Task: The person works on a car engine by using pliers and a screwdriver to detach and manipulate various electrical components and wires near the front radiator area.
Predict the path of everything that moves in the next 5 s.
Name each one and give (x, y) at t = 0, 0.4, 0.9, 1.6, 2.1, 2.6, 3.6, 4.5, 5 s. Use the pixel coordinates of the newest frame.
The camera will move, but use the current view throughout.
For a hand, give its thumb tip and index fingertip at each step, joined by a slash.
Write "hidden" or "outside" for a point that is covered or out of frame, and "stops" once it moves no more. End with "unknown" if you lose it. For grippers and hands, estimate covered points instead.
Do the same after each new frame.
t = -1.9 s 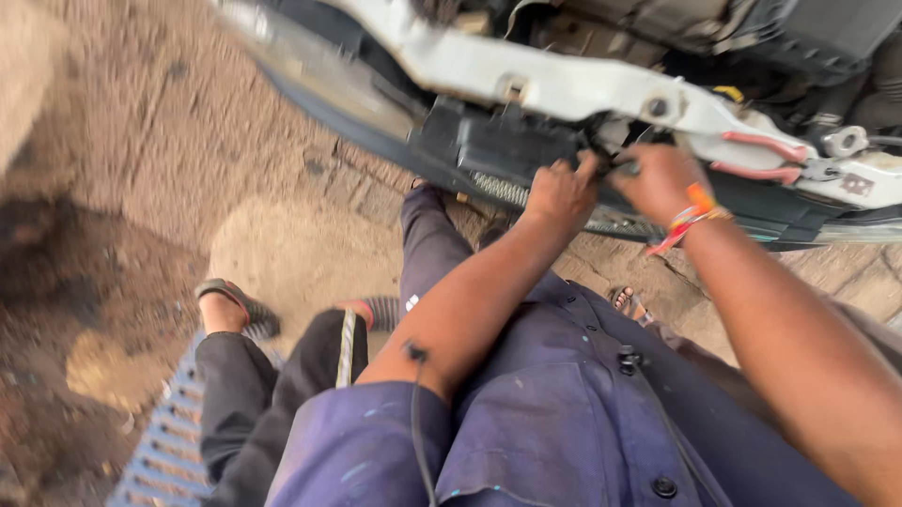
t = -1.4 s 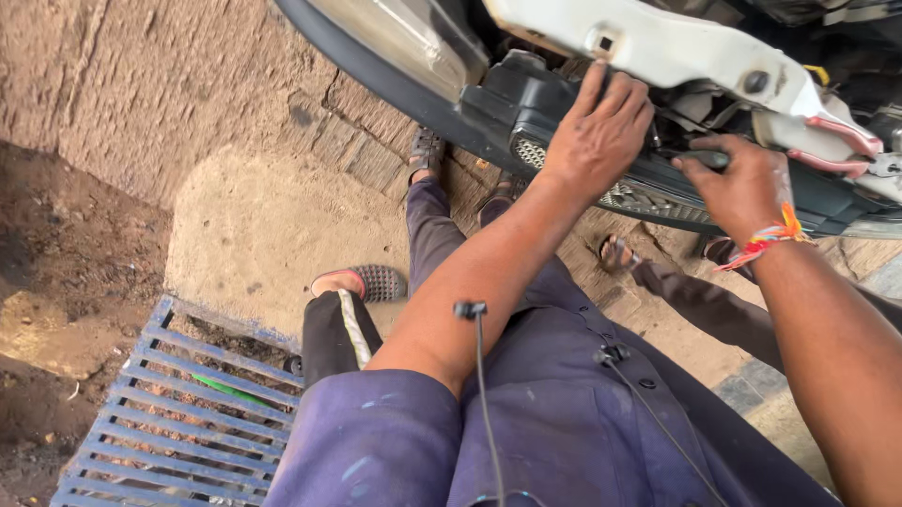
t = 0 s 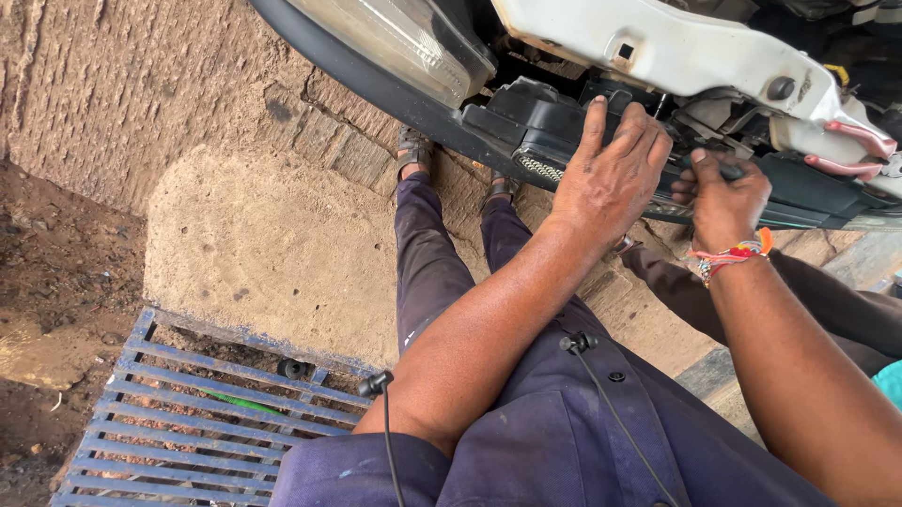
ratchet wrench with dark green handle: (713, 166) (705, 168) (704, 161) (674, 170) (695, 164) (736, 174) hidden (773, 149) (747, 160)
left hand: (645, 164)/(653, 124) (642, 166)/(652, 125) (640, 159)/(654, 124) (606, 173)/(641, 122) (717, 139)/(708, 153) (729, 110)/(718, 110) (705, 98)/(682, 125) (768, 40)/(709, 73) (761, 43)/(694, 79)
right hand: (696, 152)/(702, 157) (716, 155)/(718, 163) (711, 149)/(714, 155) (702, 166)/(698, 168) (711, 155)/(707, 155) (746, 167)/(730, 165) (795, 252)/(791, 244) (764, 155)/(784, 144) (752, 173)/(766, 160)

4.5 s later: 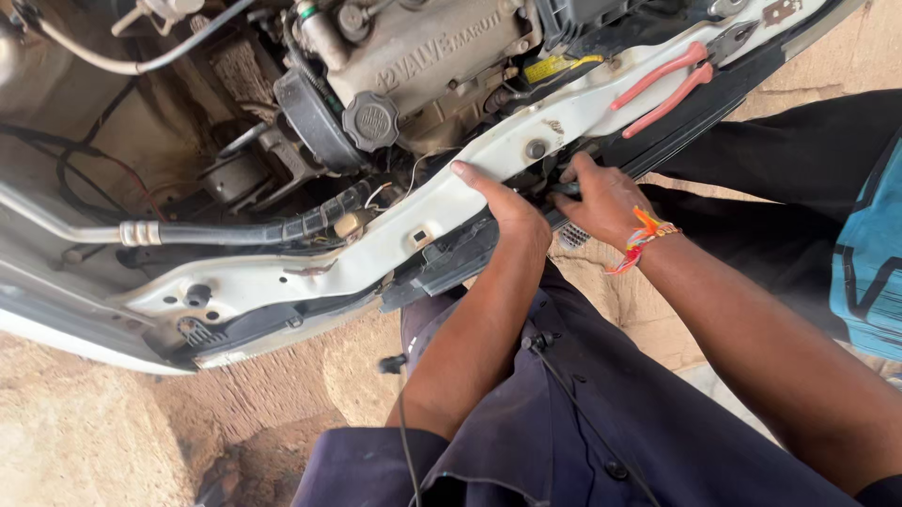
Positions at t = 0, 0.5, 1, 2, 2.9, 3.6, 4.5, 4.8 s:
ratchet wrench with dark green handle: (564, 187) (543, 216) (539, 217) (580, 199) (544, 219) hidden hidden hidden
left hand: (457, 169)/(496, 156) (450, 180)/(488, 170) (448, 179)/(487, 171) (443, 187)/(467, 189) (530, 194)/(522, 198) (523, 229)/(525, 208) (559, 222)/(541, 214) (554, 233)/(563, 216)
right hand: (555, 201)/(573, 173) (558, 219)/(563, 201) (542, 225)/(535, 206) (564, 212)/(567, 196) (540, 233)/(537, 220) (597, 145)/(538, 156) (627, 142)/(586, 132) (608, 151)/(574, 146)

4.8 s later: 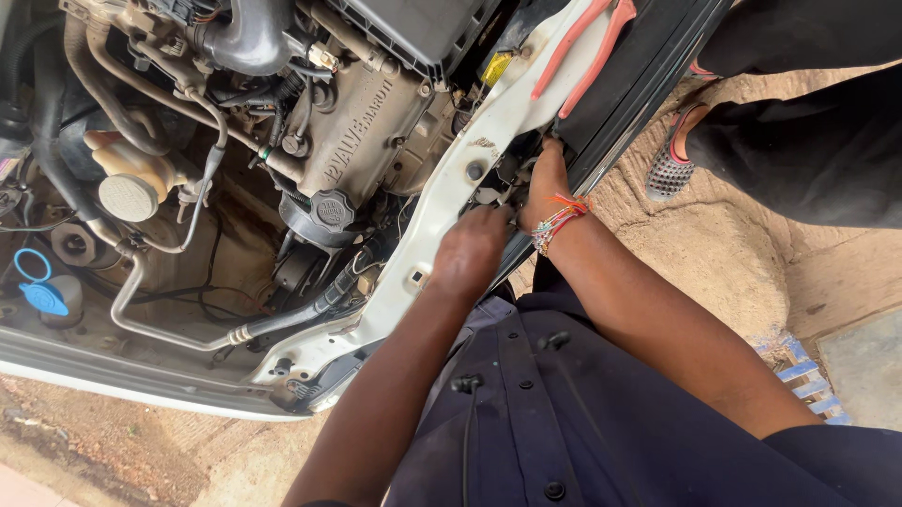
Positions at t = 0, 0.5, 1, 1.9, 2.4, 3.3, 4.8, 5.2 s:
ratchet wrench with dark green handle: hidden hidden (526, 183) (514, 223) (534, 196) (508, 210) (485, 227) (480, 233)
left hand: (501, 233)/(505, 215) (522, 185)/(525, 168) (418, 182)/(419, 182) (418, 271)/(402, 251) (390, 305)/(365, 287) (491, 220)/(530, 216) (443, 243)/(491, 217) (457, 235)/(507, 208)
right hand: (543, 137)/(512, 144) (538, 141)/(518, 157) (535, 162)/(524, 167) (489, 218)/(504, 211) (521, 202)/(537, 182) (498, 217)/(509, 194) (490, 222)/(494, 213) (459, 254)/(467, 246)

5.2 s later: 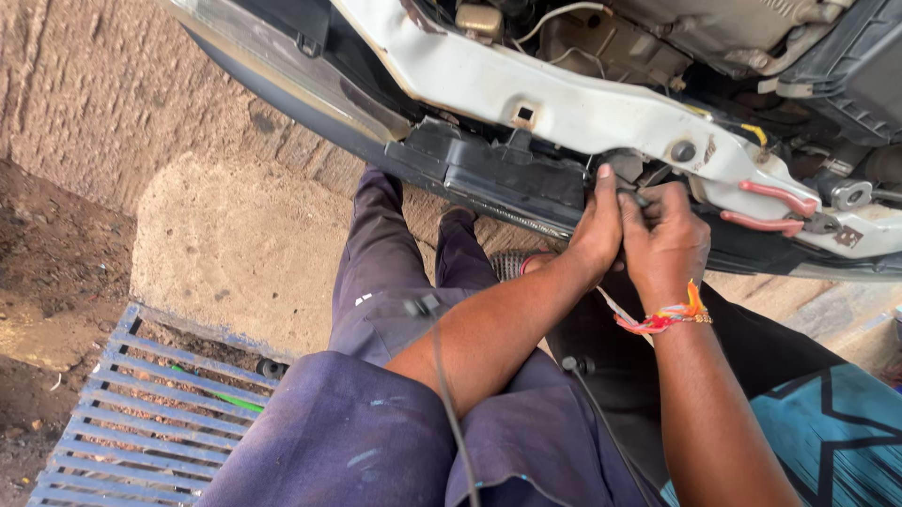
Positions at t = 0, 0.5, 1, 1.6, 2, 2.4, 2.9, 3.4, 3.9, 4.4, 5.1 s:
ratchet wrench with dark green handle: (634, 199) (635, 187) (625, 188) (641, 206) (641, 194) (618, 196) (613, 206) (607, 204) (634, 202) (836, 268) outside
left hand: (601, 168)/(622, 197) (607, 165)/(613, 182) (589, 163)/(642, 186) (634, 213)/(610, 191) (538, 183)/(560, 139) (539, 189)/(553, 163) (534, 193)/(545, 175) (525, 184)/(541, 165) (529, 190)/(541, 161) (663, 157)/(653, 153) (624, 97)/(635, 93)
right hand: (623, 196)/(643, 202) (658, 190)/(672, 189) (610, 185)/(622, 187) (631, 193)/(643, 191) (674, 197)/(679, 198) (610, 186)/(622, 192) (606, 188)/(621, 195) (627, 202)/(628, 199) (669, 206)/(651, 210) outside outside

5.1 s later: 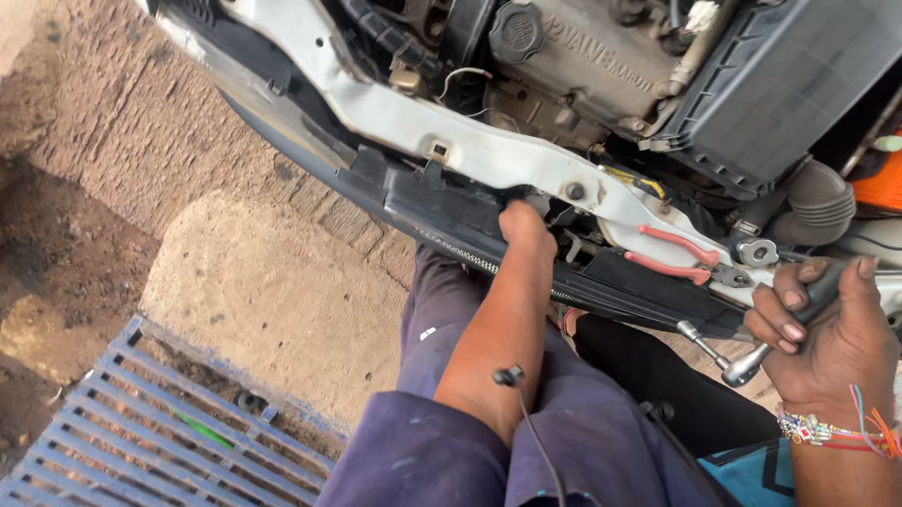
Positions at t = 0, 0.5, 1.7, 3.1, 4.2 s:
ratchet wrench with dark green handle: (789, 324) (731, 301) (773, 170) (622, 174) (615, 170)
left hand: (515, 199)/(531, 196) (514, 185)/(530, 180) (494, 177)/(517, 180) (503, 180)/(525, 180) (502, 178)/(520, 181)
right hand: (879, 266)/(814, 301) (781, 225)/(727, 258) (743, 174)/(738, 159) (599, 247)/(590, 204) (596, 248)/(583, 205)

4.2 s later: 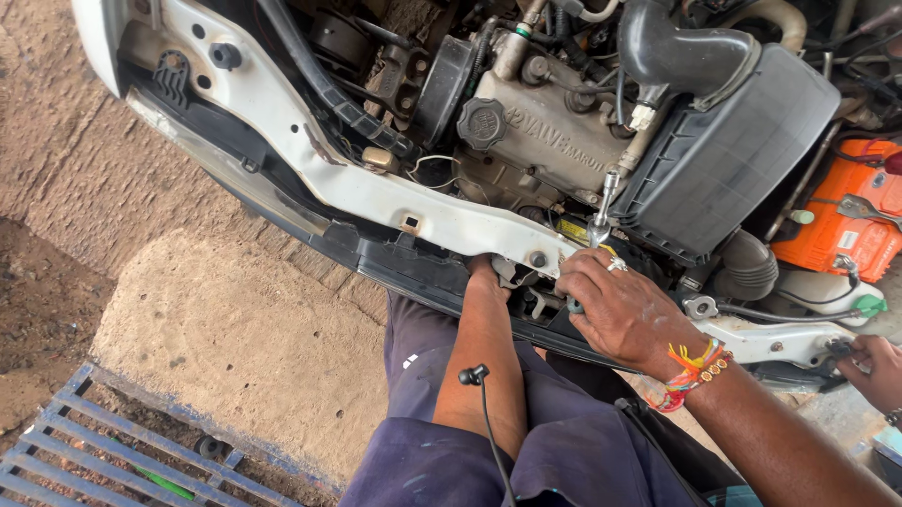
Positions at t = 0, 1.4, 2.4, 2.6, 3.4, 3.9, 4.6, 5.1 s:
ratchet wrench with dark green handle: (589, 255) (592, 267) (623, 424) (630, 434) (675, 429) (669, 428) (625, 280) (617, 235)
left hand: (481, 234)/(496, 235) (482, 229)/(501, 230) (474, 233)/(491, 233) (474, 232)/(492, 232) (476, 228)/(493, 225) (471, 225)/(488, 222) (468, 215)/(484, 211) (452, 189)/(469, 183)
right hand: (575, 319)/(564, 285) (574, 332)/(564, 298) (622, 439)/(616, 403) (622, 443)/(620, 410) (655, 427)/(659, 411) (646, 419)/(653, 404) (606, 344)/(597, 307) (590, 279)/(574, 265)

